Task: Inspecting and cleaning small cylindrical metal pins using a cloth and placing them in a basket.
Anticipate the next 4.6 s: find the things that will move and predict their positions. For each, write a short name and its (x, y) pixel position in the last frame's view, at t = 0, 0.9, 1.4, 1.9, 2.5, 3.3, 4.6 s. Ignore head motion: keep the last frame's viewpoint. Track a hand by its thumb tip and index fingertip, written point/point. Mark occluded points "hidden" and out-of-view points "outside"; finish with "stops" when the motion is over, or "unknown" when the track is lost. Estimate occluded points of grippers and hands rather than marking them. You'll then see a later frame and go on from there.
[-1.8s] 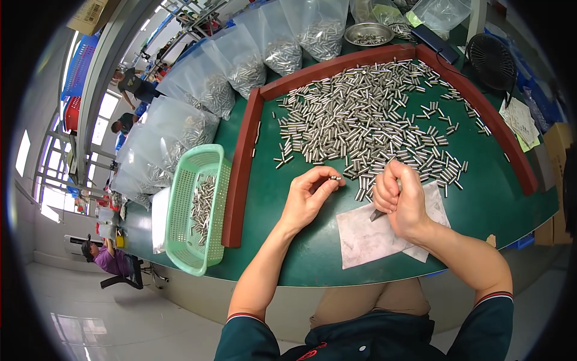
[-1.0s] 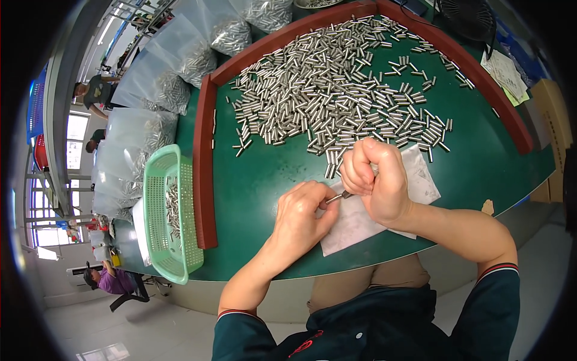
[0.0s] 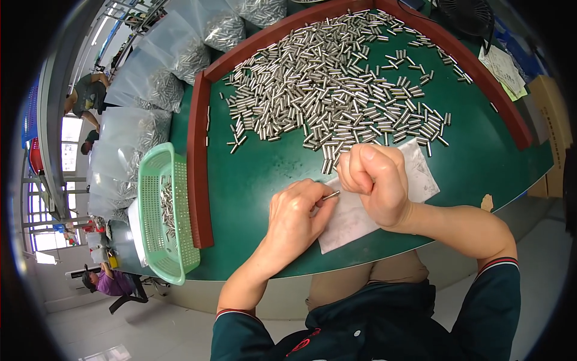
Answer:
small steel pin: (331, 195) (333, 194) (330, 195) (334, 192) (293, 176) (324, 175) (302, 170)
left hand: (327, 201)/(322, 200) (332, 209)/(327, 206) (335, 208)/(328, 208) (327, 198)/(324, 196) (284, 171)/(298, 181) (316, 179)/(316, 172) (295, 166)/(309, 164)

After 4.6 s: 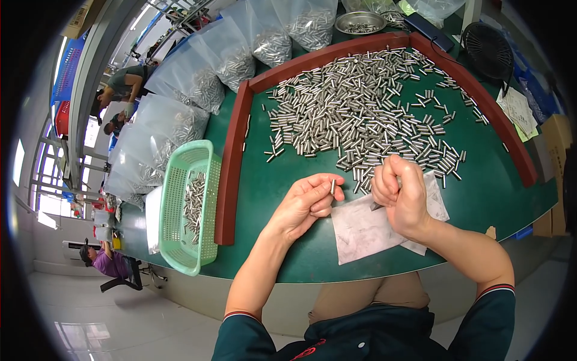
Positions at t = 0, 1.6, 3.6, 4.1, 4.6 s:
small steel pin: hidden hidden hidden (348, 166) (312, 174)
left hand: (327, 182)/(339, 182) (325, 177)/(335, 176) (330, 168)/(331, 165) (347, 175)/(343, 165) (327, 168)/(326, 169)

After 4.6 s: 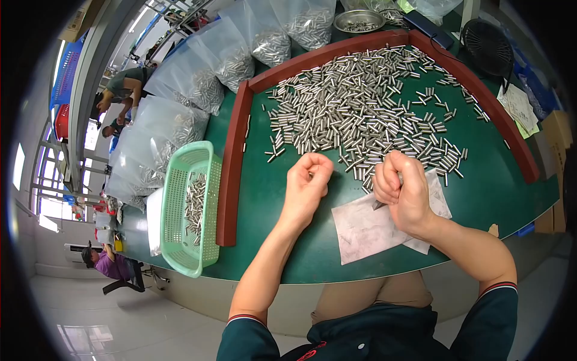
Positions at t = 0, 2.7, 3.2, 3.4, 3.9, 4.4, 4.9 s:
small steel pin: hidden hidden (329, 169) (322, 168) (343, 190) (364, 213) (362, 214)
left hand: (326, 168)/(326, 169) (333, 167)/(338, 158) (325, 168)/(326, 171) (316, 166)/(320, 171) (338, 187)/(337, 188) (359, 219)/(350, 218) unknown

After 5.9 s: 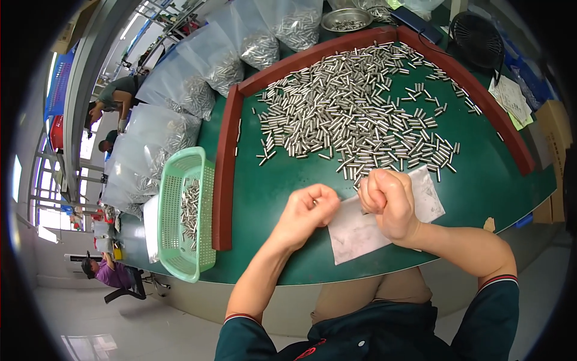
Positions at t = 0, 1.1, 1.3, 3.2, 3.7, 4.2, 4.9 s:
small steel pin: hidden (335, 197) (344, 196) hidden (318, 174) (312, 174) hidden
left hand: (332, 198)/(331, 205) (322, 179)/(316, 177) (333, 199)/(323, 192) (302, 163)/(302, 166) (310, 177)/(317, 173) (305, 173)/(316, 170) (334, 172)/(334, 167)
right hand: (375, 173)/(383, 205) (376, 164)/(385, 196) (376, 161)/(385, 194) unknown

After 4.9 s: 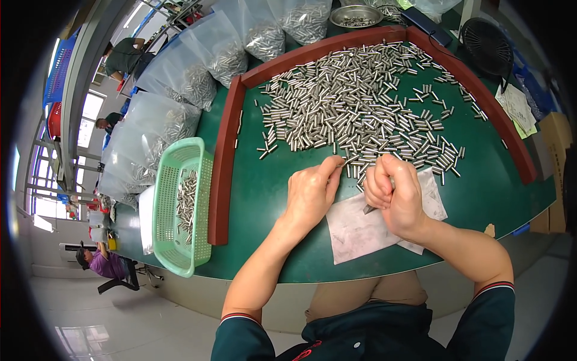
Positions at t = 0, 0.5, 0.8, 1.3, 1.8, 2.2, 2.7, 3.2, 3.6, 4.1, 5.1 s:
small metal scraper blade: (369, 208) (369, 208) (368, 208) (369, 207) (370, 210) (371, 210) (371, 210) (368, 206) (370, 208) (371, 207) (388, 198)
small bunch of steel pins: hidden (344, 173) (347, 178) (348, 183) (326, 170) (328, 169) (316, 162) (315, 163) hidden hidden hidden
left hand: (336, 171)/(337, 165) (332, 176)/(338, 166) (335, 181)/(338, 173) (332, 185)/(332, 182) (324, 176)/(324, 170) (324, 174)/(326, 170) (313, 166)/(320, 169) (303, 159)/(321, 165) (195, 156)/(200, 160) (232, 162)/(255, 184) (229, 320)/(219, 311)
right hand: (382, 156)/(389, 191) (382, 156)/(389, 192) (382, 156)/(388, 189) (381, 154)/(390, 189) (381, 157)/(389, 189) (380, 156)/(389, 190) (381, 155)/(389, 189) (384, 151)/(391, 184) (392, 150)/(397, 182) (393, 150)/(398, 182) (396, 141)/(403, 177)

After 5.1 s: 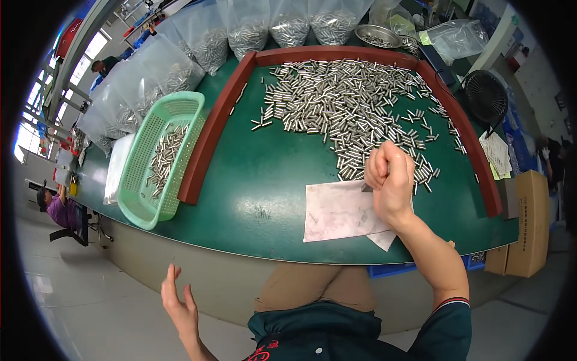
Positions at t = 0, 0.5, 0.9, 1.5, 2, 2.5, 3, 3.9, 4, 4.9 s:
small metal scraper blade: (368, 189) (396, 167) (386, 198) (376, 191) (368, 177) (372, 183) (372, 182) (370, 180) (369, 180) hidden
small steel pin: hidden hidden hidden hidden hidden hidden (332, 174) (299, 164) (299, 164) (298, 156)
left hand: (181, 285)/(172, 273) (345, 181)/(353, 175) (367, 182)/(378, 178) (344, 177)/(349, 171) (336, 171)/(346, 161) (337, 175)/(339, 172) (328, 172)/(332, 174) (294, 148)/(289, 156) (284, 161)/(279, 157) (293, 156)/(291, 160)
right hand: (387, 142)/(385, 174) (436, 136)/(428, 164) (420, 162)/(413, 190) (401, 158)/(397, 187) (396, 142)/(393, 172) (397, 145)/(393, 175) (395, 143)/(392, 173) (398, 141)/(395, 171) (398, 140)/(395, 170) unknown

